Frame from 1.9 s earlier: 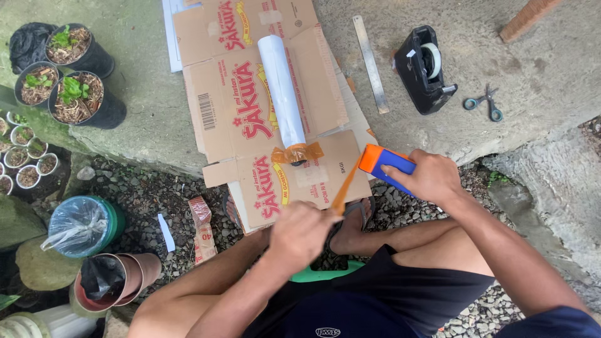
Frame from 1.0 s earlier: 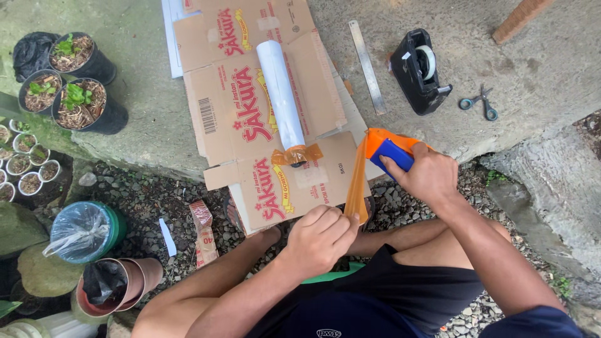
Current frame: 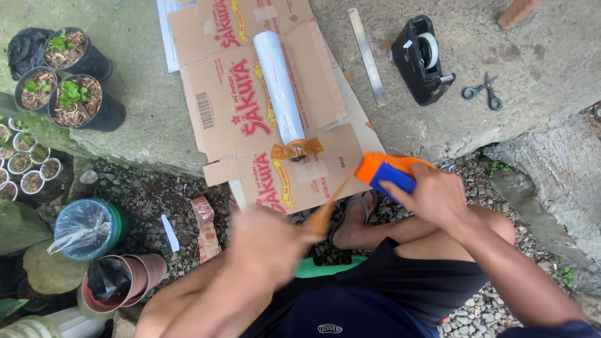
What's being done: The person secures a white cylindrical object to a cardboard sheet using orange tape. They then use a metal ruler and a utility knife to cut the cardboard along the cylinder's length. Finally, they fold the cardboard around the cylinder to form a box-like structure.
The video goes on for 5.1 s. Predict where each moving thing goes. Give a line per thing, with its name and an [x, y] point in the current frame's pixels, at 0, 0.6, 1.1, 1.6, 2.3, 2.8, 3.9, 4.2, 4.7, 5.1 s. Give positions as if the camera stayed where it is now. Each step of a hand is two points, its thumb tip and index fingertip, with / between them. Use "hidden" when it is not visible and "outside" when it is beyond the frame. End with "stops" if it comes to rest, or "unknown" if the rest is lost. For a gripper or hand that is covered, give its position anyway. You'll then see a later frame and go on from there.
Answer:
orange and blue packing tape dispenser: [393, 174] [430, 118] [433, 130] stops
strip of orange tape: [329, 207] [315, 234] [271, 132] [280, 108] [285, 96] [275, 91] [272, 93] [273, 94] [284, 97] [288, 99]
left hand: [300, 236]/[304, 234] [281, 209]/[274, 204] [246, 109]/[226, 114] [238, 76]/[223, 76] [263, 80]/[260, 82] [255, 79]/[252, 80] [256, 85]/[253, 84] [255, 83]/[242, 77] [260, 99]/[260, 83] [267, 103]/[261, 84]
right hand: [383, 186]/[412, 175] [408, 133]/[434, 128] [392, 141]/[434, 123] [312, 154]/[314, 141] [300, 102]/[304, 106] [287, 96]/[291, 101] [275, 94]/[280, 98] [279, 96]/[284, 100] [302, 102]/[306, 107] [306, 105]/[311, 112]

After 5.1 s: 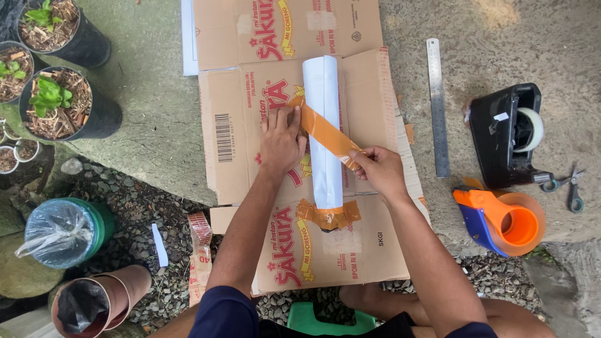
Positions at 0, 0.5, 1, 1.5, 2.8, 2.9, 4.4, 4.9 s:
strip of orange tape: [329, 136] [326, 133] [306, 118] [304, 116] [304, 114] [304, 113] [322, 135] [322, 135]
left hand: [300, 135]/[297, 107] [300, 129]/[295, 99] [342, 141]/[340, 145] [339, 140]/[338, 144] [339, 141]/[338, 143] [338, 142]/[338, 143] [295, 137]/[296, 109] [300, 136]/[300, 109]
right hand: [352, 152]/[355, 159] [347, 151]/[350, 157] [345, 151]/[350, 157] [345, 153]/[359, 150] [352, 180]/[344, 161] stops

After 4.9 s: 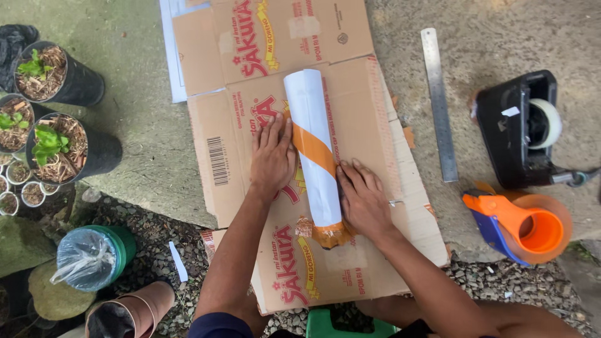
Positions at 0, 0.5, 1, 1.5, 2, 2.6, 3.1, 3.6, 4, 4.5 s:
strip of orange tape: [313, 148] [313, 148] [313, 148] [313, 148] [309, 155] [315, 134] stops
flattened Sakura cardboard box: [289, 125] [289, 125] [289, 125] [289, 125] [287, 133] [297, 134] [286, 124] [283, 147] [297, 144] [297, 144]
left hand: [289, 147]/[287, 119] [289, 152]/[278, 132] [294, 253]/[285, 232] [271, 303]/[268, 290] [255, 292]/[237, 275] [264, 239]/[236, 221] [265, 233]/[240, 216] [247, 293]/[238, 275] [179, 314]/[170, 301] outside/[383, 332]
right hand: [346, 193]/[340, 167] [352, 192]/[341, 171] [347, 188]/[343, 178] [406, 242]/[415, 236] [395, 212]/[408, 199] [374, 198]/[388, 189] [327, 200]/[351, 170] [349, 204]/[368, 170] [402, 231]/[422, 208] [492, 217]/[499, 216]

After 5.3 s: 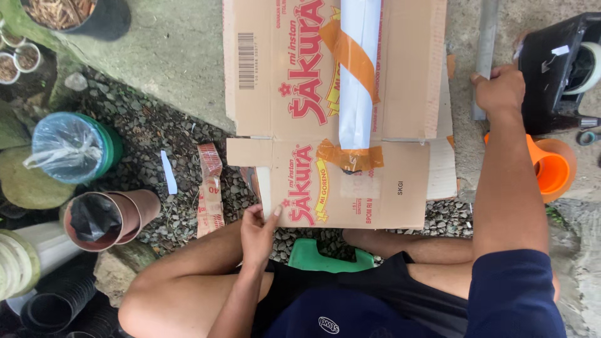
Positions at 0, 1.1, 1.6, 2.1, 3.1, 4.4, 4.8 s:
strip of orange tape: [355, 60] [353, 77] [356, 59] [346, 37] [360, 52] stops
flattened Sakura cardboard box: [333, 61] [333, 70] [332, 48] [321, 30] [325, 39] stops
white paper-wrapped cylinder: [357, 71] [357, 88] [361, 72] [355, 52] stops
metal ruler: [486, 49] [499, 164] [466, 147] [406, 164] [338, 100] [343, 83] [346, 69]
left hand: [277, 212]/[267, 207] [298, 243]/[302, 240] [261, 185]/[251, 175] [299, 114]/[293, 88] [320, 73]/[315, 44] [321, 69]/[316, 35] [322, 66]/[317, 34]
right hand: [475, 79]/[493, 77] [445, 220]/[458, 218] [446, 198]/[459, 194] [389, 211]/[390, 198] [333, 98]/[340, 67] [334, 76]/[342, 38] [336, 63]/[343, 25]

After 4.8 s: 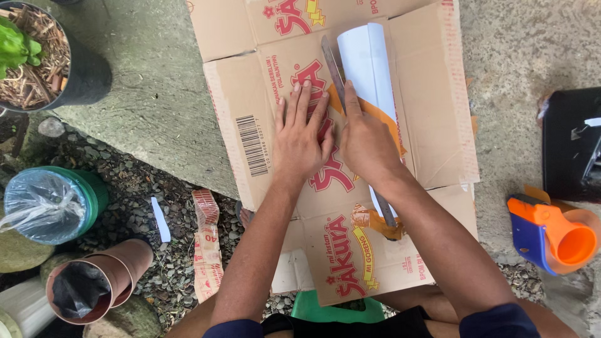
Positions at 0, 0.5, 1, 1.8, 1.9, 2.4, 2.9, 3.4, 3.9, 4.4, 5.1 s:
metal ruler: [358, 131] [362, 127] [580, 165] [434, 183] [404, 179] [370, 138] [368, 141] [451, 235] [376, 159] [376, 143] [381, 154]
right hand: [347, 126]/[354, 83] [355, 127]/[355, 90] [597, 213]/[591, 146] [426, 194]/[438, 177] [394, 175]/[404, 154] [354, 122]/[362, 73] [350, 122]/[355, 76] [448, 214]/[452, 200] [358, 140]/[363, 94] [359, 126]/[363, 82] [364, 135]/[369, 89]

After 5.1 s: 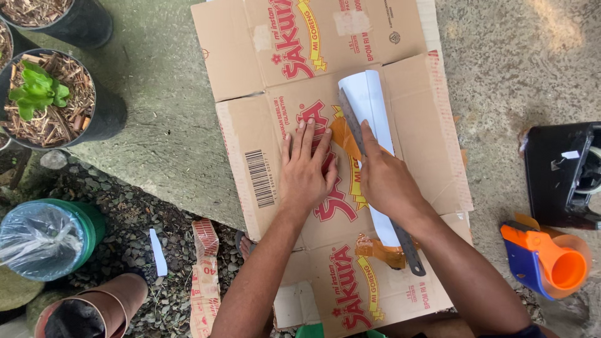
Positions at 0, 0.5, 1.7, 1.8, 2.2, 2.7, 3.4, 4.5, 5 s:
strip of orange tape: [347, 141] [347, 141] [347, 141] [347, 141] [347, 141] [347, 141] [347, 141] [371, 146] [417, 143]
flattened Sakura cardboard box: [336, 131] [336, 131] [336, 131] [336, 131] [336, 131] [336, 131] [336, 131] [337, 140] [389, 134]
white paper-wrapped cylinder: [381, 152] [381, 152] [381, 152] [381, 152] [381, 152] [381, 152] [381, 152] [375, 150] [417, 153]
metal ruler: [380, 182] [370, 173] [366, 164] [365, 163] [364, 162] [360, 161] [360, 159] [445, 277] [582, 211]
right hand: [364, 164]/[367, 122] [354, 158]/[359, 117] [353, 152]/[357, 107] [352, 152]/[356, 107] [351, 147]/[356, 105] [347, 149]/[353, 103] [348, 147]/[353, 102] [448, 266]/[438, 249] [590, 239]/outside

